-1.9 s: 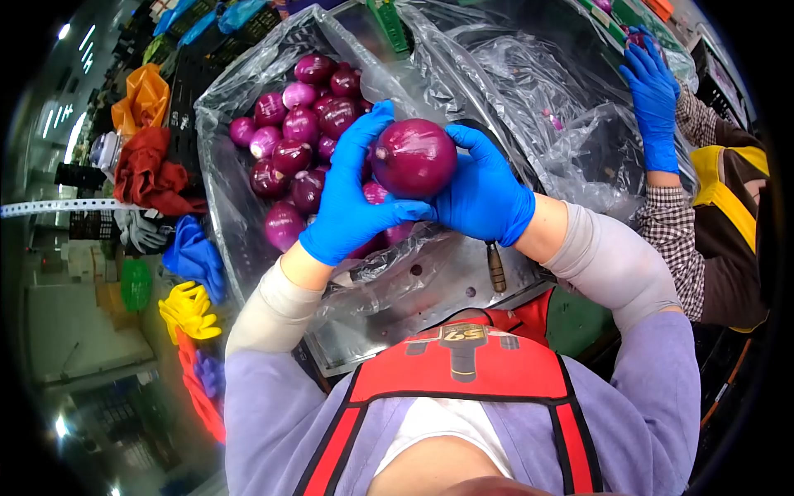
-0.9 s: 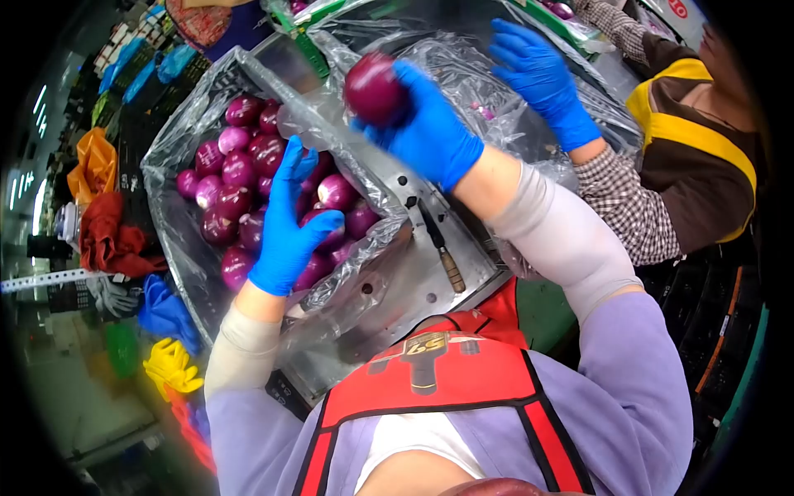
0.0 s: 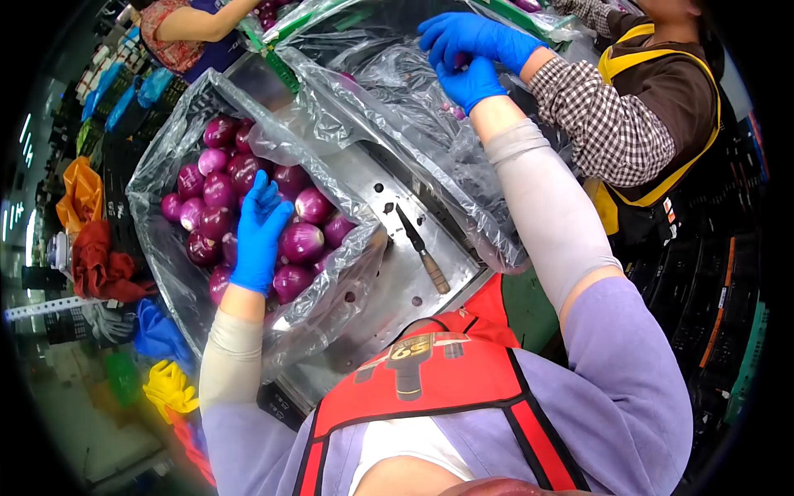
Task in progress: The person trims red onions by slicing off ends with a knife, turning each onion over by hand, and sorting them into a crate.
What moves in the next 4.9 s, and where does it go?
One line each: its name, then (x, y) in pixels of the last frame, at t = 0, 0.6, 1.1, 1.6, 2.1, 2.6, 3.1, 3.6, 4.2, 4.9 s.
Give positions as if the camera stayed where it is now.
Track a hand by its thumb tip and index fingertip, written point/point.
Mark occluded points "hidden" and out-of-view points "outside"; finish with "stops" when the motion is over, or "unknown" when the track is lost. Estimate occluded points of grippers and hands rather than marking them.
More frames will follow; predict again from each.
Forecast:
large peeled red onion: (460, 60) hidden hidden (369, 53) (333, 84) (270, 266) (270, 292) (287, 277) (263, 279) (323, 238)
left hand: (286, 207)/(263, 174) (278, 252)/(255, 205) (277, 254)/(258, 213) (276, 241)/(259, 204) (270, 234)/(243, 190) (290, 319)/(242, 222) (334, 317)/(210, 273) (335, 338)/(223, 254) (249, 318)/(246, 246) (310, 310)/(253, 236)
right hand: (461, 35)/(449, 36) (370, 69)/(372, 66) (332, 80)/(333, 76) (359, 50)/(377, 30) (354, 51)/(333, 63) (314, 315)/(291, 172) (296, 351)/(282, 212) (321, 265)/(282, 245) (311, 308)/(306, 210) (364, 203)/(306, 233)

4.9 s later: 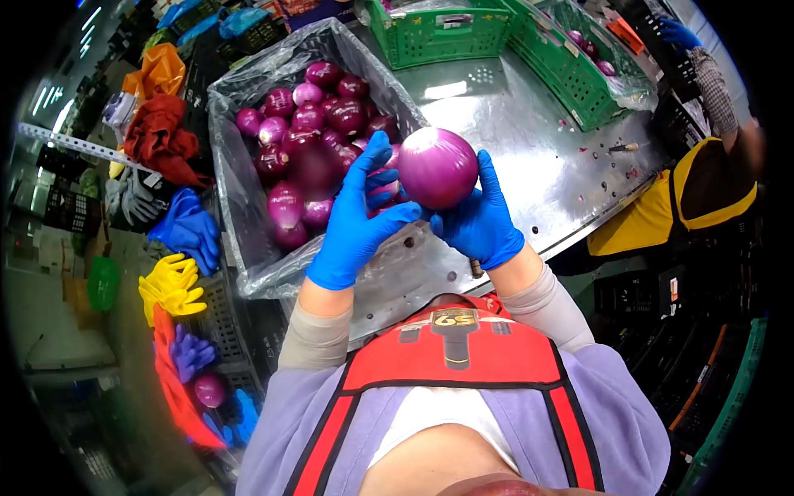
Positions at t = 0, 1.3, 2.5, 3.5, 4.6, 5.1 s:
large peeled red onion: (437, 167) (369, 172) (340, 176) hidden (374, 219) (374, 222)
wooden-handled knife: (475, 265) (475, 265) (487, 224) (414, 199) (416, 212) (408, 213)
left hand: (419, 211)/(382, 141) (331, 174)/(357, 148) (304, 198)/(354, 164) unknown
right hand: (481, 151)/(421, 160) (466, 150)/(406, 184) (488, 243)/(487, 238) (450, 223)/(450, 194) (456, 233)/(454, 204) (454, 234)/(445, 199)

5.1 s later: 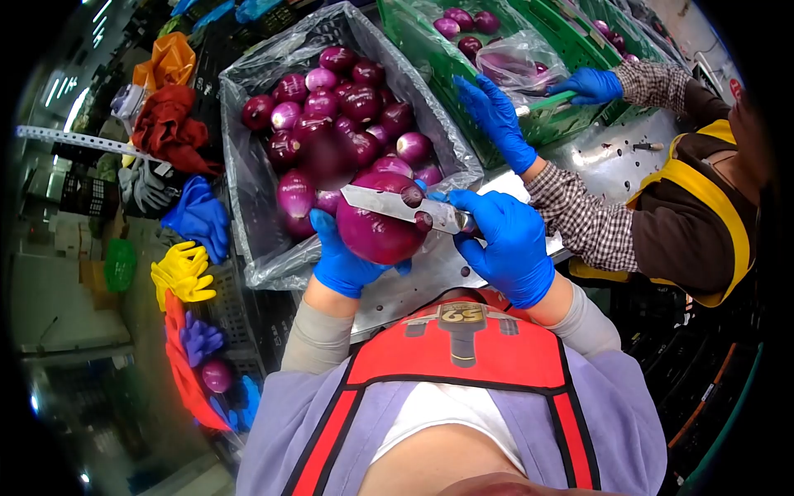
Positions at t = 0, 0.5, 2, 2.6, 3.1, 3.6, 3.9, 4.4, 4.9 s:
large peeled red onion: (381, 218) (379, 216) (380, 224) (382, 230) (353, 207) (345, 155) (355, 156) (382, 124) (374, 130)
wooden-handled knife: (416, 211) (399, 215) (383, 223) (384, 220) (493, 227) (447, 267) (447, 265) (449, 264) (423, 308)
left hand: (310, 205)/(394, 180) (329, 199)/(396, 174) (332, 188)/(417, 197) (352, 194)/(401, 185) (303, 179)/(378, 174) (361, 172)/(345, 132) (372, 181)/(341, 127) (394, 150)/(375, 95) (242, 296)/(194, 281)
right hand: (464, 235)/(455, 199) (452, 235)/(446, 194) (440, 232)/(433, 197) (443, 233)/(433, 196) (494, 245)/(494, 220) (468, 271)/(469, 259) (471, 272)/(467, 257) (472, 268)/(469, 255) (451, 306)/(440, 292)

